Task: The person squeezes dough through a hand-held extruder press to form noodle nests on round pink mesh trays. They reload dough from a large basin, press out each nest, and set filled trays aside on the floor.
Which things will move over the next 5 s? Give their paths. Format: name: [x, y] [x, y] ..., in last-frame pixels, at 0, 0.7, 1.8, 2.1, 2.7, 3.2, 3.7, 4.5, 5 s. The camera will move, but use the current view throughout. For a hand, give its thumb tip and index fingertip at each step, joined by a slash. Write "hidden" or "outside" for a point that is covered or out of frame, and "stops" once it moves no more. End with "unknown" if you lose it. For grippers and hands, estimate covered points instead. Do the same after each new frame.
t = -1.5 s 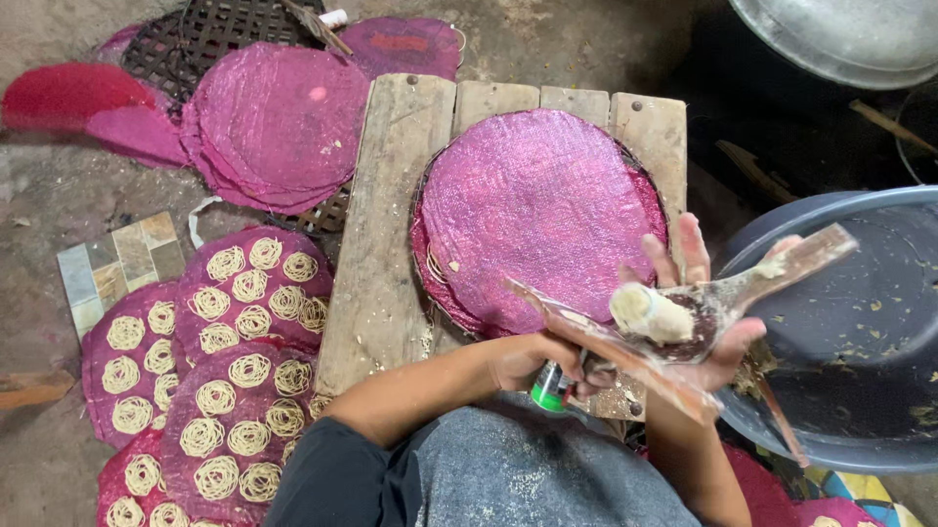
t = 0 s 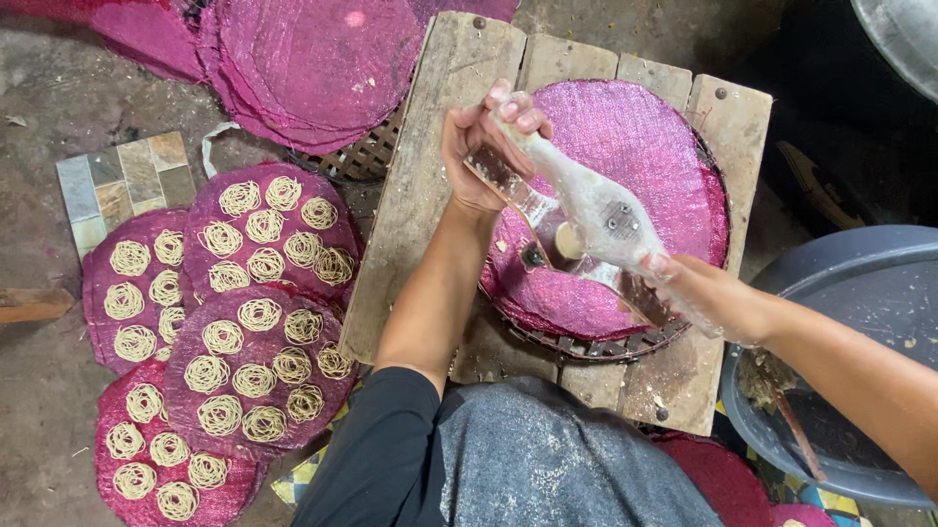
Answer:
wooden press handle with white plunger: [613, 220] [628, 212] [622, 182] [565, 147] [577, 148] [589, 126] [604, 136] [599, 61] [608, 56]
wooden press handle with green-tipped barrel: [560, 242] [582, 239] [567, 215] [530, 175] [546, 175] [562, 150] [565, 161] [574, 88] [583, 85]
left hand: [474, 110]/[490, 110] [494, 112]/[515, 109] [452, 74]/[529, 54] [417, 48]/[460, 52] [437, 65]/[473, 66] [501, 87]/[542, 124] [471, 61]/[526, 47] outside outside
right hand: [662, 262]/[644, 273] [670, 252]/[672, 265] [672, 207]/[614, 262] [609, 180]/[600, 209] [615, 163]/[619, 210] [629, 151]/[618, 171] [651, 160]/[616, 201] [641, 82]/[639, 98] [645, 78]/[640, 89]

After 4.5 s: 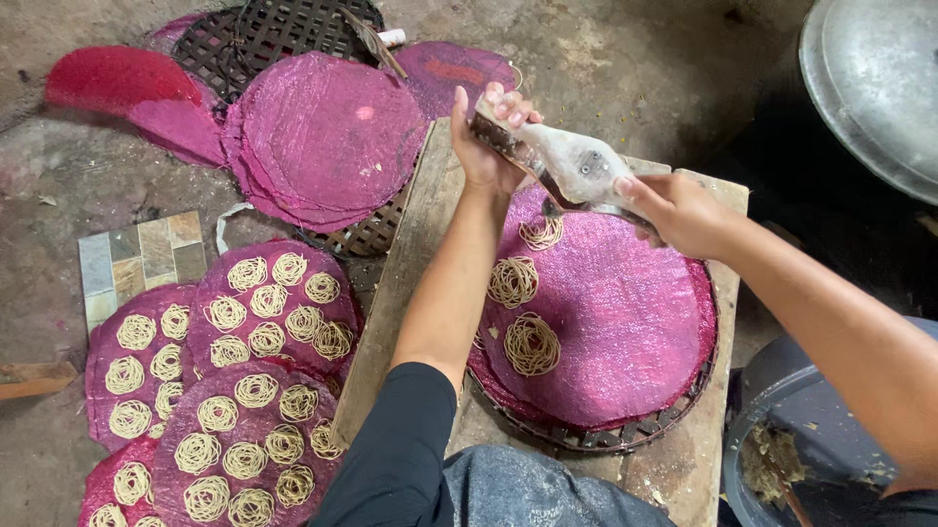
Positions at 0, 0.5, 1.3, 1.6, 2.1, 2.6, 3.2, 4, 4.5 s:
wooden press handle with white plunger: [582, 165] [590, 160] [623, 198] [646, 169] [643, 162] [662, 170] [729, 183] [800, 418] [830, 450]
wooden press handle with green-tipped barrel: [560, 187] [568, 184] [593, 219] [623, 189] [621, 184] [638, 189] [694, 180] [768, 390] [782, 413]
left hand: [454, 83]/[489, 101] [471, 83]/[512, 84] [511, 114]/[549, 106] [538, 54]/[570, 87] [541, 62]/[565, 87] [568, 79]/[629, 93] [540, 195]/[552, 169] [461, 332]/[447, 299] [482, 210]/[510, 196]
right hand: [621, 184]/[622, 193] [625, 180]/[623, 184] [668, 219]/[649, 253] [680, 192]/[674, 216] [679, 181]/[663, 187] [701, 187]/[684, 180] [759, 232]/[712, 225] [755, 470]/[733, 394] [768, 458]/[735, 404]

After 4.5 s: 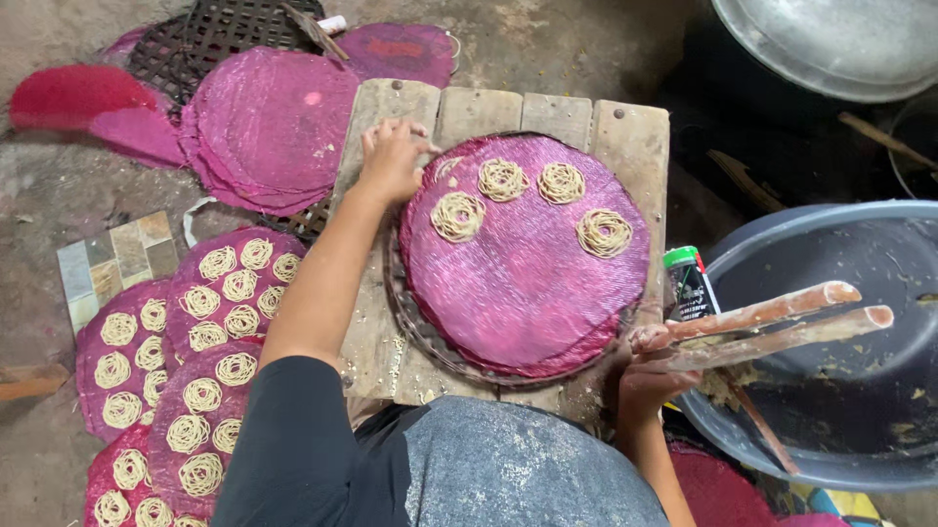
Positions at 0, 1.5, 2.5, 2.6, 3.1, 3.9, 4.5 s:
wooden press handle with white plunger: [762, 346] [584, 326] [792, 267] [789, 266] [799, 266] [858, 344] [849, 341]
wooden press handle with green-tipped barrel: [718, 319] [469, 326] [701, 295] [699, 295] [708, 295] [747, 328] [731, 304]
wooden dough spatula: [759, 425] hidden [758, 400] [743, 400] [706, 386] [903, 401] outside
left hand: [421, 168]/[445, 151] [454, 359]/[505, 350] [715, 332]/[721, 301] [712, 330]/[719, 299] [718, 329]/[726, 300] [753, 360]/[811, 306] [731, 349]/[784, 312]
right hand: [707, 361]/[678, 320] [629, 293]/[621, 281] [748, 440]/[751, 421] [732, 429]/[732, 415] [677, 402]/[684, 381] [879, 422]/[878, 405] [933, 435]/outside

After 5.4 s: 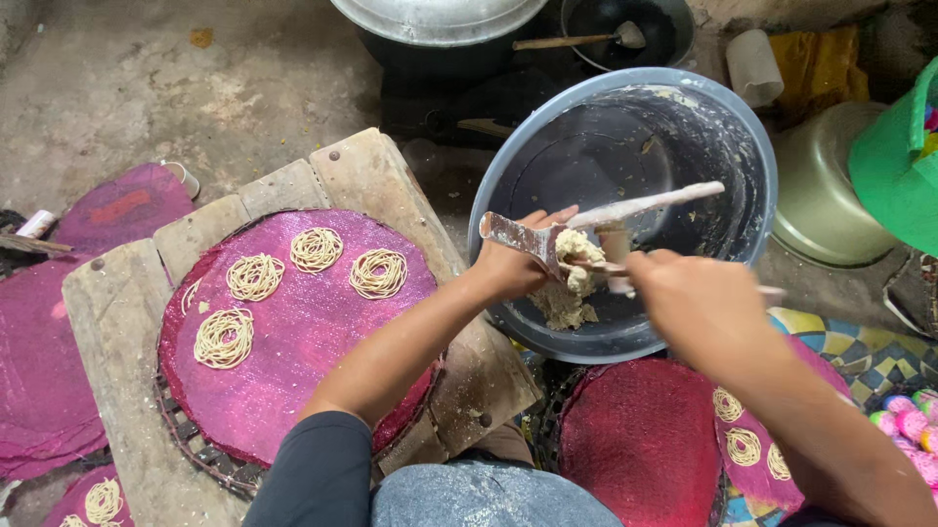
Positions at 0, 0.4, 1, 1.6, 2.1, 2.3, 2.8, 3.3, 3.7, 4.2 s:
wooden press handle with white plunger: [613, 217] [623, 193] [623, 163] [604, 77] [529, 278] [381, 361] [287, 414] [297, 317] [283, 329] [289, 314]
wooden press handle with green-tipped barrel: [545, 249] [554, 240] [570, 212] [562, 153] [460, 344] [343, 404] [314, 416] [284, 377] [271, 375] [283, 358]
wooden dough spatula: [619, 269] [628, 262] [609, 274] [622, 276] hidden hidden hidden [591, 315] stops
left hand: [565, 274]/[573, 205] [581, 261]/[583, 184] [585, 215]/[583, 148] [570, 173]/[537, 84] [472, 390]/[501, 360] [384, 434]/[378, 383] [360, 451]/[362, 402] [81, 378]/[106, 336] [81, 368]/[108, 362] [93, 352]/[117, 344]
right hand: [648, 277]/[640, 272] [654, 273]/[657, 273] [610, 303]/[609, 271] [625, 308]/[617, 286] [581, 267]/[565, 193] [395, 367]/[392, 258] [326, 426]/[284, 352] [368, 285]/[399, 324] [347, 317]/[384, 329] [353, 302]/[398, 313]

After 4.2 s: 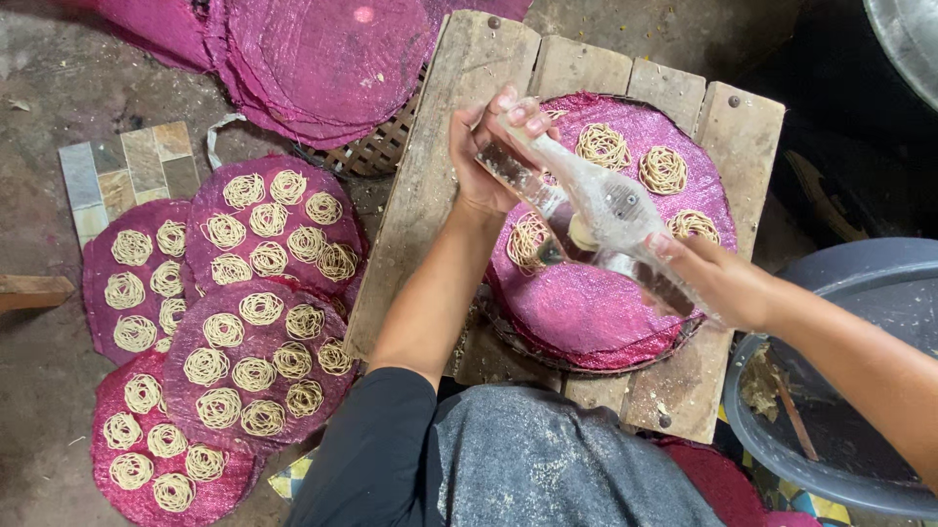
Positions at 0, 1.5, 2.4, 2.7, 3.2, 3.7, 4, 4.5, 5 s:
wooden press handle with white plunger: [616, 205] [632, 269] [657, 257] [674, 242] [658, 190] [654, 165] [660, 172] [667, 153] [679, 249]
wooden press handle with green-tipped barrel: [572, 231] [590, 286] [612, 268] [627, 245] [618, 213] [617, 182] [627, 196] [630, 164] [641, 265]
left hand: [475, 100]/[497, 110] [495, 159]/[528, 180] [555, 198]/[579, 212] [564, 255]/[559, 217] [539, 69]/[570, 104] [528, 67]/[565, 88] [541, 81]/[570, 100] [580, 132]/[592, 148] [558, 130]/[612, 142]
right hand: [661, 240]/[651, 271] [676, 302]/[658, 339] [697, 294]/[675, 305] [710, 284]/[682, 284] [701, 222]/[685, 267] [689, 197]/[689, 194] [700, 200]/[694, 230] [702, 189]/[703, 181] [722, 278]/[700, 326]

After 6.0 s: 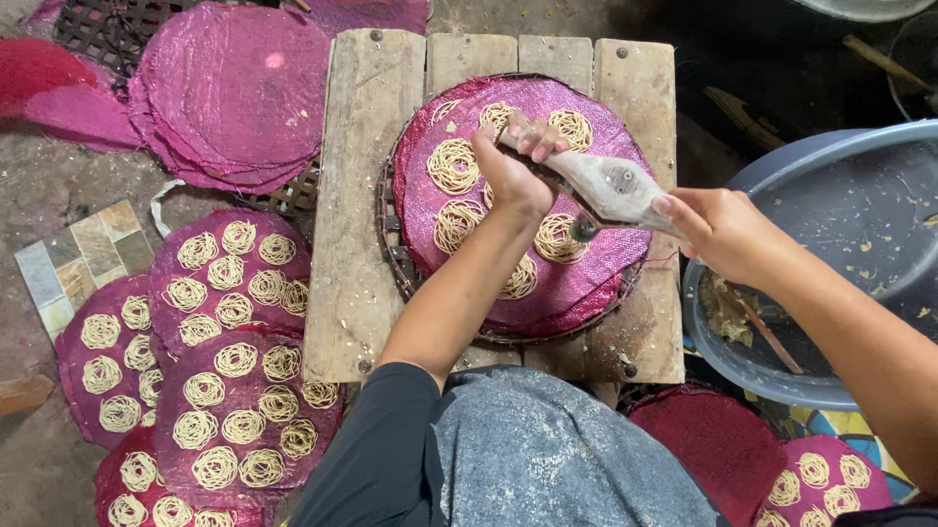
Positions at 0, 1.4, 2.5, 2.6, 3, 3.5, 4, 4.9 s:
wooden press handle with white plunger: [613, 184] [708, 234] [707, 249] [706, 251] [705, 254] [706, 253] [737, 235] [626, 93]
wooden press handle with green-tipped barrel: [589, 211] [674, 229] [675, 242] [675, 243] [675, 245] [674, 248] [702, 232] [656, 90]
left hand: [492, 119]/[515, 136] [532, 207]/[528, 198] [525, 209]/[531, 200] [524, 220]/[529, 208] [525, 220]/[529, 208] [519, 206]/[528, 190] [414, 167]/[420, 133] [406, 249]/[400, 234]
right hand: [658, 201]/[661, 202] [725, 290]/[674, 269] [720, 303]/[671, 288] [721, 305]/[670, 286] [720, 304]/[670, 280] [718, 304]/[668, 288] [737, 297]/[698, 264] [673, 174]/[688, 151]

